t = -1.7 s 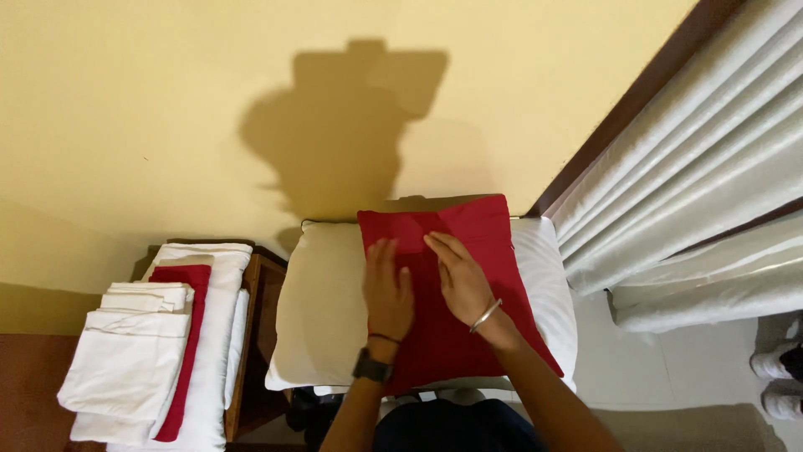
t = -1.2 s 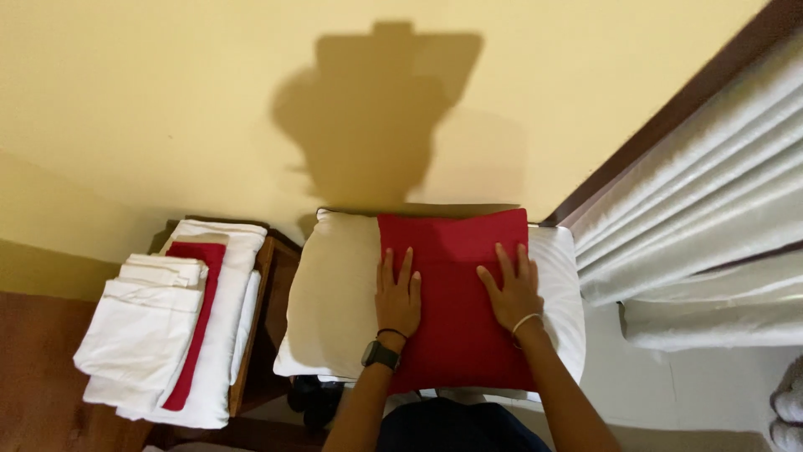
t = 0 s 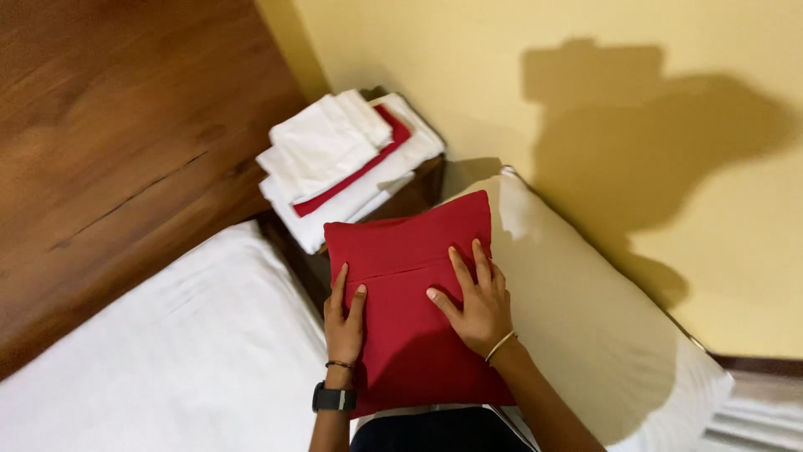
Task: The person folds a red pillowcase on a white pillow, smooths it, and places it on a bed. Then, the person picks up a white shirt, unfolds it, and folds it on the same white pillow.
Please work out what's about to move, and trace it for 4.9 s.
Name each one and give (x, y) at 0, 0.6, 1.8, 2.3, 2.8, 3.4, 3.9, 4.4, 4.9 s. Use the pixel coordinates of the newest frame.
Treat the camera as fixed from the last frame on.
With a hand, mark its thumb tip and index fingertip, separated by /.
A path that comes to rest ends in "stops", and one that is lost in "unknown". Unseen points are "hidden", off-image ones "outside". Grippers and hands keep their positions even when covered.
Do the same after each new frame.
red cushion: (414, 305) (310, 361) (204, 451) outside outside (200, 402) stops
left hand: (363, 286)/(346, 265) (232, 354)/(194, 364) outside outside outside (218, 448)/(195, 446) (286, 401)/(267, 389) (427, 359)/(412, 328) (504, 350)/(500, 315)
right hand: (430, 294)/(452, 251) (303, 340)/(325, 277) (157, 440)/(138, 404) outside/(130, 427) (172, 446)/(154, 429) (247, 412)/(238, 397) (326, 363)/(322, 339) (451, 344)/(447, 312) (529, 342)/(538, 313)

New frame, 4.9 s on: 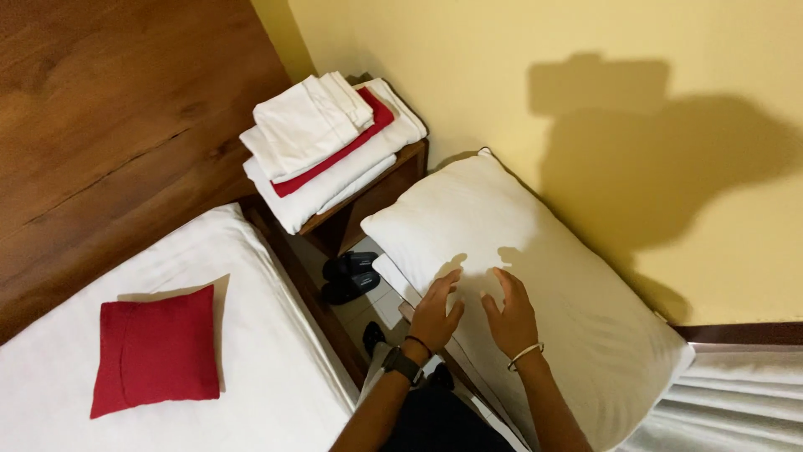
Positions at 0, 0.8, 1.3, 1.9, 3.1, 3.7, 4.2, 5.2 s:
white pillowcase: (301, 128) (301, 128) (301, 128) (301, 128) (407, 112) (522, 203) (553, 234) (577, 226)
left hand: (461, 302)/(459, 270) (371, 193)/(367, 173) (345, 186)/(332, 157) (348, 181)/(342, 160) (360, 143)/(378, 137) (498, 232)/(500, 213) (521, 226)/(511, 215) (506, 171)/(512, 170)
right hand: (483, 295)/(495, 270) (384, 201)/(386, 187) (353, 177)/(340, 158) (350, 175)/(340, 156) (464, 87)/(457, 88) (501, 239)/(531, 221) (593, 266)/(591, 268) (665, 262)/(703, 234)

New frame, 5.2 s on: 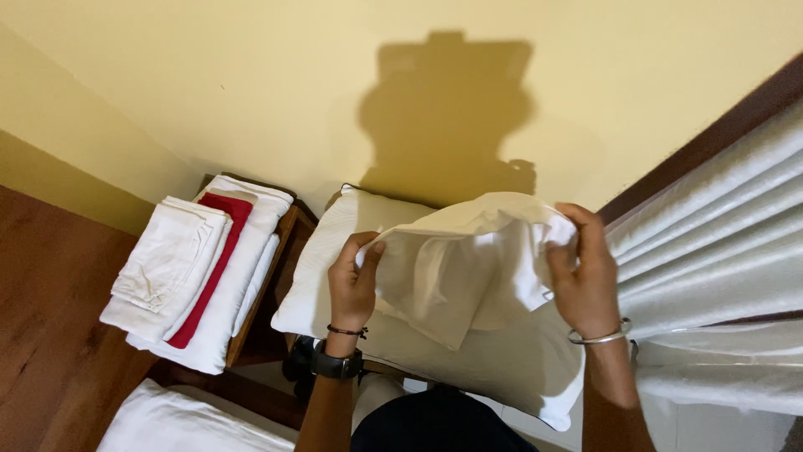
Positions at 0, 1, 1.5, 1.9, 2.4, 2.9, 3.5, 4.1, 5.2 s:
white pillowcase: (464, 264) (474, 251) (449, 276) (452, 327) (460, 299) (446, 288) (416, 310) (383, 303) (291, 216)
left hand: (379, 246)/(383, 240) (416, 258)/(440, 239) (371, 210)/(381, 181) (439, 247)/(452, 232) (400, 255)/(402, 263) (335, 230)/(333, 219) (361, 258)/(349, 235) (477, 331)/(441, 291) (115, 279)/(97, 249)
right hand: (551, 244)/(560, 207) (518, 181)/(516, 180) (523, 176)/(538, 157) (463, 242)/(457, 196) (550, 183)/(546, 171) (577, 184)/(574, 165) (553, 323)/(512, 283) (454, 281)/(449, 264) (438, 118)/(426, 99)

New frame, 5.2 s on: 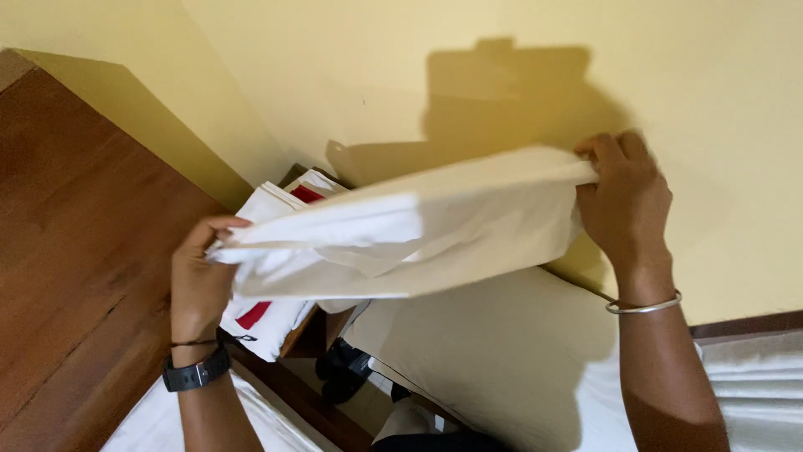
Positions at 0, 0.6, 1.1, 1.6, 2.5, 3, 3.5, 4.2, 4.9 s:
white pillowcase: (408, 232) (369, 257) (353, 263) (346, 271) (399, 267) (420, 266) (423, 271) (423, 277) (414, 286)
white pillow with dark piping: (502, 358) (502, 358) (502, 358) (508, 328) (522, 346) (544, 349) (527, 343) stops
left hand: (248, 251)/(244, 222) (330, 289)/(314, 236) (315, 236)/(319, 230) (323, 236)/(327, 230) (455, 261)/(448, 240) (429, 283)/(435, 269) (432, 272)/(432, 279) (355, 361)/(358, 339) (365, 391)/(355, 373)
right hand: (590, 178)/(583, 157) (417, 187)/(407, 175) (433, 221)/(437, 214) (449, 280)/(473, 254) (454, 313)/(442, 290) (473, 282)/(480, 260) (470, 276)/(466, 272) (496, 247)/(489, 232) (387, 338)/(386, 335)

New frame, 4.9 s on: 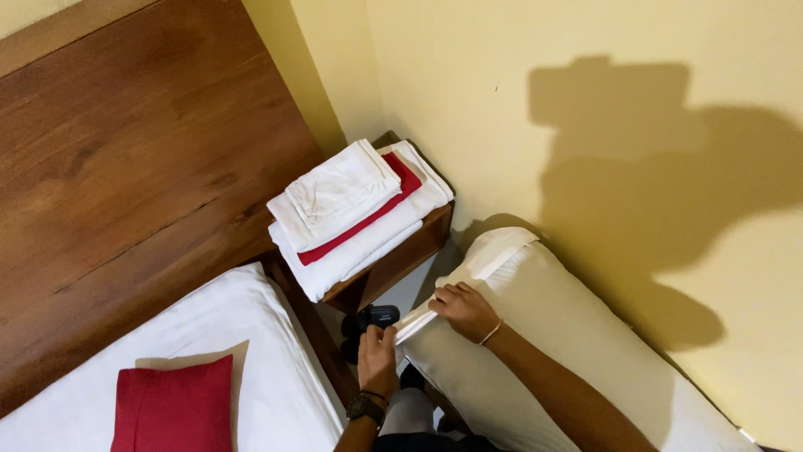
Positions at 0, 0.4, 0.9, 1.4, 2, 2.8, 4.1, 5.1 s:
white pillowcase: (477, 270) (466, 286) (464, 307) (466, 298) (468, 308) (476, 287) (478, 293) (483, 293)
white pillow with dark piping: (558, 364) (558, 364) (558, 364) (558, 364) (558, 364) (597, 367) (594, 394) (600, 390)
left hand: (395, 346)/(393, 327) (405, 364)/(408, 348) (473, 398)/(477, 377) (492, 363)/(501, 350) (487, 385)/(503, 370) (510, 307)/(523, 296) (586, 309)/(582, 306) (459, 346)/(469, 319)
right hand: (437, 307)/(436, 304) (456, 317)/(452, 313) (510, 330)/(499, 323) (519, 313)/(503, 312) (536, 259)/(532, 252) (552, 293)/(575, 276) (542, 333)/(544, 326) (569, 299)/(556, 294)

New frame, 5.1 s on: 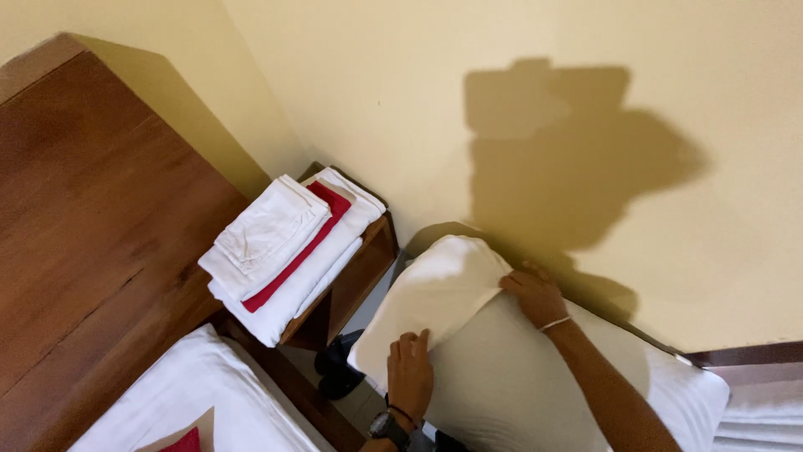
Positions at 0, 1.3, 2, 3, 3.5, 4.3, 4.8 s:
white pillowcase: (433, 301) (441, 301) (434, 299) (493, 275) (469, 292) (497, 273) (501, 287)
white pillow with dark piping: (546, 370) (546, 370) (536, 373) (729, 379) (709, 397) (534, 411) (514, 402)
left hand: (421, 361)/(425, 331) (449, 378)/(444, 363) (481, 308)/(485, 281) (529, 293)/(531, 275) (500, 333)/(498, 317) (509, 318)/(505, 293) (507, 354)/(502, 334)
right hand: (514, 284)/(502, 283) (506, 337)/(497, 319) (652, 385)/(690, 426) unknown

